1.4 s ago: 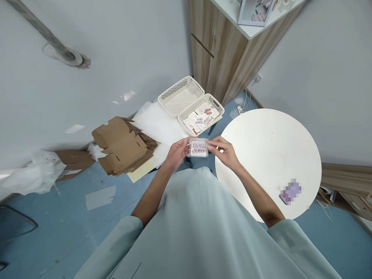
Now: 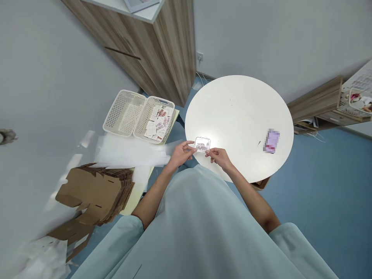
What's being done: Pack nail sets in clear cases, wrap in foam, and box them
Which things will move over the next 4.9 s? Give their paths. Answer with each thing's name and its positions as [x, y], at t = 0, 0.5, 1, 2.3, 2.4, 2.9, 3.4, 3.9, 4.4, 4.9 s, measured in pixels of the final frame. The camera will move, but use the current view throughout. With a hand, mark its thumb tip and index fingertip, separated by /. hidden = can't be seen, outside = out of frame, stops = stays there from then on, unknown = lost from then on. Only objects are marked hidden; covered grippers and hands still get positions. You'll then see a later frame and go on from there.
clear plastic case: [202, 145] [203, 147] [202, 148] [191, 149] [191, 149] [191, 149] hidden hidden hidden hidden
card of pink press-on nails: [202, 146] [203, 147] [202, 149] [191, 149] [191, 149] [191, 149] hidden hidden hidden hidden
white foam sheet: hidden hidden hidden [142, 157] [139, 157] [130, 154] [177, 138] [219, 147] [224, 142] [219, 142]
left hand: [198, 148]/[195, 143] [201, 149]/[197, 149] [197, 150]/[195, 151] [132, 154]/[134, 153] [128, 153]/[131, 153] [126, 145]/[133, 144] [172, 137]/[167, 129] [211, 141]/[209, 130] [212, 138]/[209, 132] [206, 142]/[204, 137]
right hand: [205, 151]/[206, 155] [206, 152]/[205, 156] [204, 153]/[206, 159] [151, 150]/[153, 151] [147, 150]/[149, 151] [130, 146]/[136, 145] [192, 136]/[197, 135] [239, 135]/[239, 127] [238, 136]/[237, 132] [230, 138]/[237, 132]

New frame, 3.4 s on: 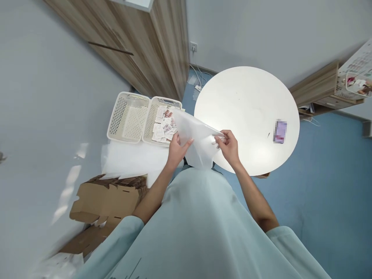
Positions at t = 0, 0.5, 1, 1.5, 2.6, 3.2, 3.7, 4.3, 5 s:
white foam sheet: [198, 139] [239, 143] [238, 137] [230, 137] [228, 136] [228, 135] [227, 131] [221, 133] [224, 131]
left hand: [193, 139]/[184, 130] [230, 138]/[225, 127] [226, 135]/[221, 129] [218, 139]/[214, 134] [216, 151]/[216, 139] [219, 152]/[222, 141] [221, 148]/[221, 141] [215, 146]/[215, 147] [223, 150]/[225, 143]
right hand: [216, 136]/[218, 134] [260, 130]/[257, 121] [253, 130]/[251, 126] [241, 132]/[246, 125] [238, 132]/[242, 124] [241, 149]/[241, 148] [229, 149]/[227, 151] [220, 151]/[219, 152] [225, 148]/[225, 152]

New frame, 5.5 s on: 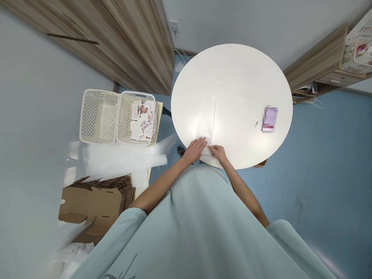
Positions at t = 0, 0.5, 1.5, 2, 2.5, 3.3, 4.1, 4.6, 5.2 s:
left hand: [199, 153]/[208, 142] [202, 150]/[207, 140] [199, 133]/[196, 131] [201, 134]/[204, 126] [201, 143]/[201, 136] [200, 130]/[197, 122] [201, 143]/[202, 136] [201, 132]/[198, 134] [200, 132]/[193, 129]
right hand: [209, 144]/[209, 150] [212, 151]/[208, 142] [210, 134]/[211, 132] [206, 138]/[203, 128] [205, 143]/[206, 137] [209, 132]/[211, 123] [207, 144]/[205, 137] [209, 129]/[209, 127] [208, 133]/[205, 129]

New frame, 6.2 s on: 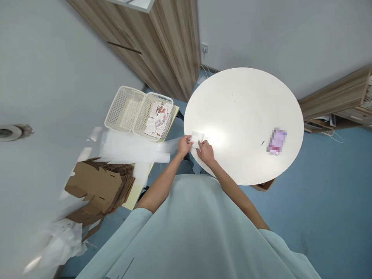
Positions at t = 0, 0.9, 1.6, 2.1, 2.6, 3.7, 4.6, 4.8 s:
brown cardboard mailer box: [94, 186] [94, 186] [94, 186] [89, 188] [81, 195] [185, 137] [224, 146] [223, 145]
left hand: [192, 143]/[192, 137] [185, 146]/[184, 140] [116, 193]/[118, 188] [109, 191]/[115, 187] [69, 205]/[77, 195] [185, 165]/[197, 161] [213, 164]/[219, 156] [205, 161]/[211, 155]
right hand: [197, 149]/[198, 141] [193, 150]/[196, 142] [124, 183]/[124, 178] [116, 197]/[115, 192] [120, 200]/[122, 196] [217, 157]/[217, 161] [242, 157]/[249, 151] [232, 149]/[240, 140]

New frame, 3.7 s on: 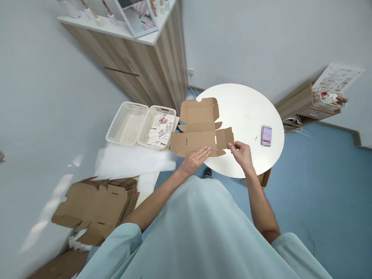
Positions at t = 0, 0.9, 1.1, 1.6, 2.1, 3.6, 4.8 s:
brown cardboard mailer box: [199, 132] [227, 143] [226, 143] [227, 142] stops
left hand: [202, 158]/[213, 151] [219, 162]/[223, 154] [212, 160]/[216, 154] [212, 156]/[216, 155] [214, 150]/[215, 144] [214, 149]/[213, 151] [214, 150]/[215, 151]
right hand: [229, 143]/[229, 150] [244, 150]/[248, 145] [234, 145]/[238, 137] [227, 155]/[234, 139] [228, 156]/[233, 142] [227, 158]/[232, 142] [236, 154]/[235, 156]

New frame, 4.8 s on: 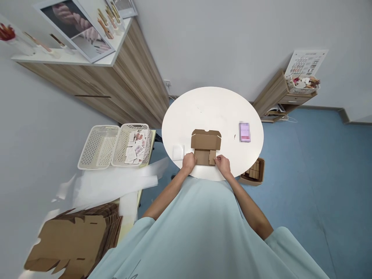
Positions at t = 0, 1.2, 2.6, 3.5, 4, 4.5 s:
white foam sheet: [178, 153] hidden [205, 159] stops
right hand: [215, 158]/[215, 160] [220, 159]/[221, 163] [210, 161]/[211, 158] [211, 161]/[209, 160] [217, 150]/[218, 147] [216, 141]/[220, 135]

